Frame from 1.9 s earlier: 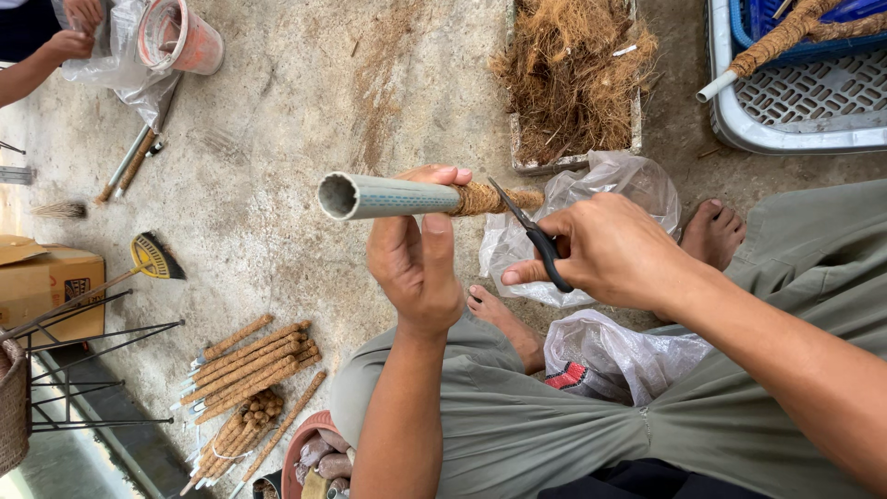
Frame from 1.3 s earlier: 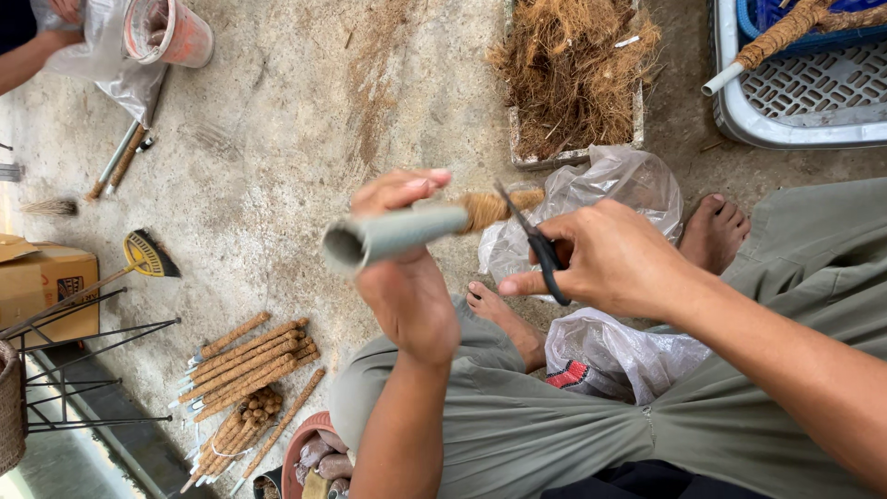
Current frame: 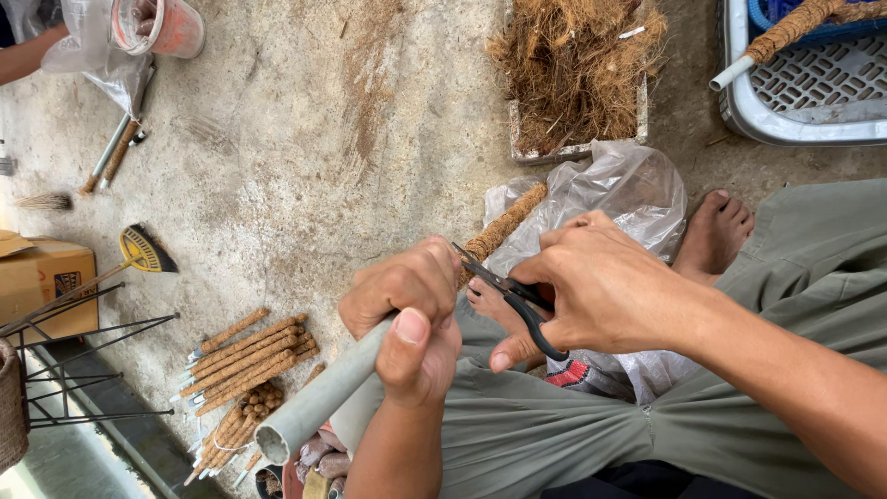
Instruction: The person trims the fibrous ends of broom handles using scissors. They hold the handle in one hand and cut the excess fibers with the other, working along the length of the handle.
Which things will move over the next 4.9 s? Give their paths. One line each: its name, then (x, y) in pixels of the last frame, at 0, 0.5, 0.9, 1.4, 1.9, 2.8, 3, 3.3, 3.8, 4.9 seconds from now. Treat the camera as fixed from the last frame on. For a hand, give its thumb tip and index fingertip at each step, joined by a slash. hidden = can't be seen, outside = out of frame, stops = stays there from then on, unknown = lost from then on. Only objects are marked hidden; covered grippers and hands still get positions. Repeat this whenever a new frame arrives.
gray pipe wrapped in brown coconut fiber: (464, 259) (461, 267) (465, 264) (448, 261) (458, 269) (491, 267) (495, 267) (492, 268) (488, 274) (505, 276)
black-handled scissors: (513, 294) (514, 291) (511, 292) (544, 249) (539, 261) (556, 255) (560, 255) (572, 240) (574, 243) (559, 253)
left hand: (417, 319)/(421, 328) (410, 330)/(412, 333) (414, 332)/(416, 333) (374, 324)/(386, 330) (399, 345)/(404, 345) (447, 398)/(430, 379) (461, 387)/(433, 383) (448, 395)/(435, 380) (408, 423)/(415, 378) (421, 432)/(428, 397)
right hand: (497, 381)/(560, 309) (499, 363)/(570, 307) (492, 368)/(573, 317) (518, 291)/(584, 279) (525, 312)/(579, 281) (548, 313)/(606, 274) (559, 308)/(605, 275) (566, 298)/(627, 267) (566, 293)/(625, 270) (560, 308)/(602, 274)

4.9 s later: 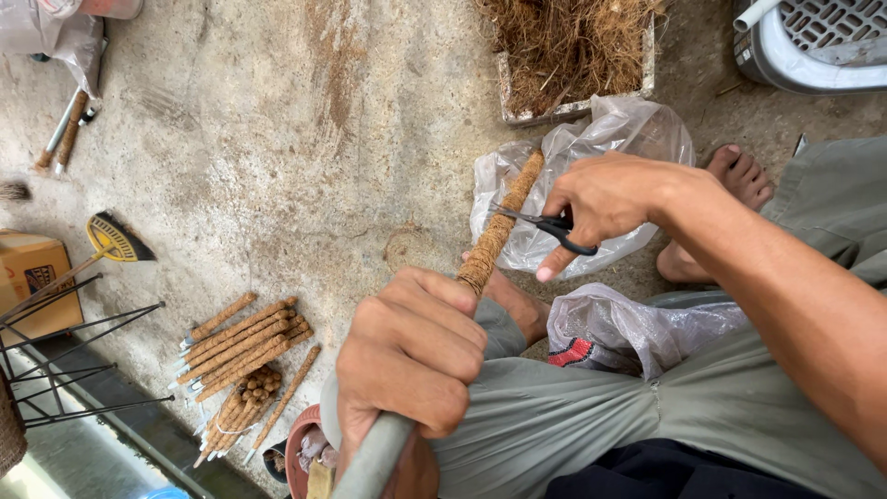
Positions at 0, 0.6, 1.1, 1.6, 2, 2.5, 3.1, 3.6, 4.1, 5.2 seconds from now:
gray pipe wrapped in brown coconut fiber: (474, 273) (483, 270) (479, 273) (471, 276) (452, 286) (454, 286) (462, 279) (461, 283) (470, 277) (426, 276)
black-handled scissors: (545, 225) (553, 215) (550, 218) (557, 201) (544, 218) (549, 219) (549, 220) (536, 226) (545, 217) (537, 217)
left hand: (372, 482)/(400, 409) (408, 470)/(416, 406) (361, 471)/(411, 398) (359, 453)/(411, 391) (361, 439)/(414, 394) (334, 443)/(414, 396) (358, 424)/(411, 392) (337, 429)/(413, 397) (354, 436)/(424, 397) (264, 480)/(373, 358)
right hand: (548, 283)/(592, 244) (552, 266)/(586, 241) (551, 279)/(597, 243) (558, 260)/(594, 226) (541, 275)/(593, 241) (548, 277)/(591, 242) (547, 278)/(585, 240) (537, 285)/(577, 242) (548, 272)/(582, 240) (532, 263)/(582, 235)

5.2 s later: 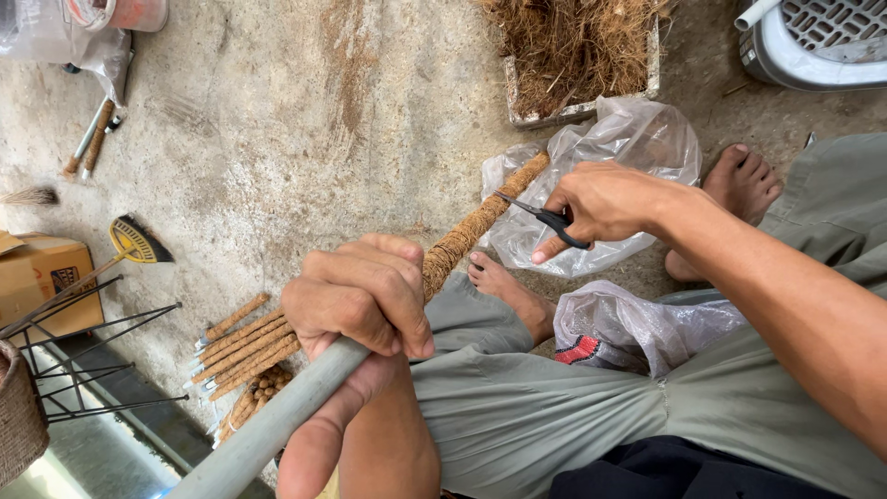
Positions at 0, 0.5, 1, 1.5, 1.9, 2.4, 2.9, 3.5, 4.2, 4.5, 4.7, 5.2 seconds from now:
gray pipe wrapped in brown coconut fiber: (437, 265) (401, 258) (399, 257) (394, 256) (389, 254) (378, 254) (357, 248) (353, 247) (355, 243) (355, 241) stops
black-handled scissors: (546, 218) (533, 221) (533, 214) (530, 213) (525, 215) (515, 209) (514, 205) (515, 199) (515, 192) stops
left hand: (280, 451)/(384, 344) (212, 419)/(347, 308) (219, 411)/(346, 307) (211, 398)/(342, 305) (207, 382)/(341, 302) (212, 369)/(334, 298) (243, 277)/(331, 252) (254, 253)/(330, 242) (256, 243)/(328, 240) (260, 241)/(331, 242) (261, 239)/(333, 240) (267, 244)/(338, 244)
right hand: (541, 263)/(590, 235) (525, 264)/(575, 243) (520, 258)/(574, 237) (517, 258)/(571, 234) (511, 257)/(566, 236) (500, 250)/(561, 230) (498, 244)/(549, 233) (497, 239)/(549, 226) (501, 231)/(556, 217) stops

